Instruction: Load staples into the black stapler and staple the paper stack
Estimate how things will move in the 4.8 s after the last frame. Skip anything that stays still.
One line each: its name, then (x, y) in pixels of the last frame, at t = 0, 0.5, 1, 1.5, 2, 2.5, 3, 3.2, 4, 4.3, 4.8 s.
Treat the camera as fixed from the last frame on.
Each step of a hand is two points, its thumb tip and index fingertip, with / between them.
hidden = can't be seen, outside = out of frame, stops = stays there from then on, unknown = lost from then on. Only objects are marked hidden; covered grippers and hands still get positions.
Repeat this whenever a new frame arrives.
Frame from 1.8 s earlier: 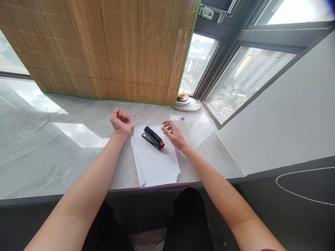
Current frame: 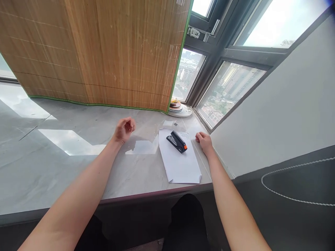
black stapler with orange button: (177, 142) (177, 142) (154, 142) (105, 145) (100, 145) (100, 145) (107, 145) (129, 145) (141, 145) (146, 149) (147, 149)
white paper stack: (179, 157) (179, 157) (156, 159) (106, 165) (101, 164) (101, 164) (107, 165) (131, 164) (142, 164) stops
small strip of staples: (175, 124) (175, 124) (156, 124) (134, 125) (106, 126) stops
left hand: (132, 118)/(129, 127) (131, 123)/(134, 123) (124, 124)/(128, 122) (62, 150)/(51, 145) (61, 149)/(51, 145) (54, 152)/(58, 149) (114, 159)/(98, 147) (132, 158)/(117, 146) (128, 156)/(129, 146) stops
right hand: (197, 134)/(197, 138) (175, 130)/(175, 123) (152, 129)/(154, 123) (109, 129)/(114, 122) (163, 138)/(164, 144) (183, 143)/(182, 148) (184, 143)/(184, 147) (184, 144)/(183, 147) (148, 150)/(146, 144) (155, 153)/(153, 140) (160, 156)/(158, 143)

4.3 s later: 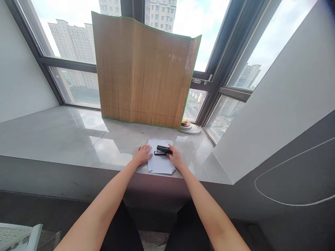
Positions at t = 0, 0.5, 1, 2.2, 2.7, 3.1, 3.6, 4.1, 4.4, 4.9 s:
left hand: (151, 154)/(152, 148) (152, 155)/(152, 148) (152, 155)/(152, 148) (152, 155)/(151, 148) (145, 143)/(150, 141) (147, 144)/(150, 141) (146, 145)/(144, 148) (146, 150)/(145, 150) (157, 163)/(155, 161) (165, 169)/(167, 174)
right hand: (169, 155)/(168, 146) (172, 157)/(171, 148) (173, 157)/(172, 149) (163, 153)/(162, 150) (163, 150)/(158, 148) (164, 150)/(157, 148) (164, 148)/(163, 145) (158, 150)/(160, 145) (156, 168)/(153, 166) (164, 174)/(159, 173)

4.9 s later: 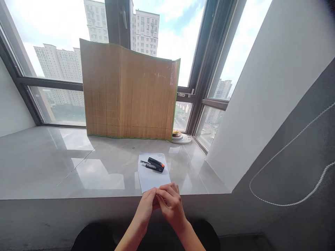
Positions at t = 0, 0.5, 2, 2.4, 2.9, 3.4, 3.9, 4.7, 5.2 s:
small strip of staples: (133, 148) (133, 148) (133, 148) (133, 148) (134, 147) (133, 154) (138, 153) (146, 160) (145, 160)
small strip of staples: hidden (156, 195) (174, 149) stops
left hand: (160, 187)/(162, 192) (159, 186)/(166, 192) (125, 171)/(120, 167) (125, 171)/(119, 167) (130, 155)/(134, 149) (130, 159)/(134, 158) (137, 155)/(140, 155) (145, 162)/(146, 162) (146, 162)/(146, 162)
right hand: (159, 193)/(153, 192) (162, 197)/(156, 197) (178, 154)/(176, 153) (184, 169)/(184, 170) (183, 169)/(184, 170) (184, 168)/(181, 170) (184, 168)/(182, 170) (157, 168)/(159, 163) (156, 169)/(159, 167)

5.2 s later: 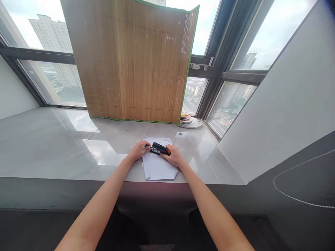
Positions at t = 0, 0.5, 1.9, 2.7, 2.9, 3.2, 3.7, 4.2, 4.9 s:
black stapler with orange button: (160, 149) (165, 148) (159, 157) (182, 144) (181, 144) (180, 143) (178, 142) stops
left hand: (149, 147)/(150, 147) (150, 147)/(152, 145) (152, 141)/(154, 139) (148, 138)/(151, 137) (148, 138)/(152, 137) (157, 140)/(159, 138) (169, 152)/(175, 147) stops
right hand: (161, 155)/(164, 153) (167, 150)/(169, 149) (159, 161)/(156, 152) (182, 145)/(181, 141) (177, 144)/(178, 143) (177, 143)/(175, 141) (175, 140)/(173, 139) (174, 139)/(170, 138) (173, 140)/(170, 140)

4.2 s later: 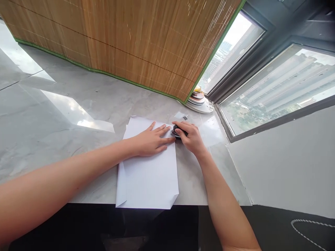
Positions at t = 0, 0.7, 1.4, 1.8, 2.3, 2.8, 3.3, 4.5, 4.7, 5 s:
black stapler with orange button: (180, 132) (178, 131) (177, 132) (177, 131) (175, 130) (185, 126) (185, 126) (154, 142) (154, 142) (168, 144)
white paper stack: (149, 163) (149, 163) (149, 163) (149, 163) (149, 163) (149, 163) (149, 163) (149, 163) (149, 163) (166, 167)
left hand: (166, 147)/(176, 141) (166, 147)/(176, 140) (166, 147)/(176, 140) (166, 147)/(176, 141) (167, 147)/(171, 144) (166, 147)/(172, 135) (168, 143)/(172, 131) (118, 83)/(112, 100) (116, 81)/(112, 100) (119, 84)/(113, 101)
right hand: (176, 128)/(171, 124) (174, 129)/(169, 127) (174, 129)/(170, 129) (174, 129)/(169, 129) (170, 131)/(167, 131) (187, 129)/(185, 120) (185, 129)/(186, 120) (205, 125)/(200, 135) (154, 145)/(154, 130) (169, 150)/(166, 143)

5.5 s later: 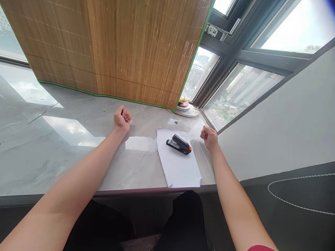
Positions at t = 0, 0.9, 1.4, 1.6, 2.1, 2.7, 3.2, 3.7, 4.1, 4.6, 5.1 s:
black stapler with orange button: (179, 144) (179, 144) (179, 144) (179, 144) (179, 144) (101, 142) (101, 141) (101, 141) (103, 139) (153, 145) (155, 143)
white paper stack: (178, 158) (178, 158) (178, 158) (178, 158) (178, 158) (98, 162) (97, 159) (97, 159) (102, 157) (152, 161) (154, 157)
small strip of staples: (176, 122) (176, 122) (174, 123) hidden hidden hidden (113, 115) stops
left hand: (125, 104)/(121, 117) (127, 105)/(122, 117) (125, 106)/(121, 117) (121, 107)/(122, 117) (56, 135)/(47, 131) (56, 134)/(49, 132) (57, 134)/(48, 131) (47, 135)/(36, 124) (95, 147)/(85, 136) (147, 150)/(141, 138) (139, 141)/(139, 136)
right hand: (202, 127)/(206, 135) (187, 130)/(187, 131) (171, 127)/(172, 121) (172, 127)/(172, 121) (168, 126)/(168, 121) (112, 120)/(114, 113) (165, 122)/(166, 131) (186, 138)/(185, 144) stops

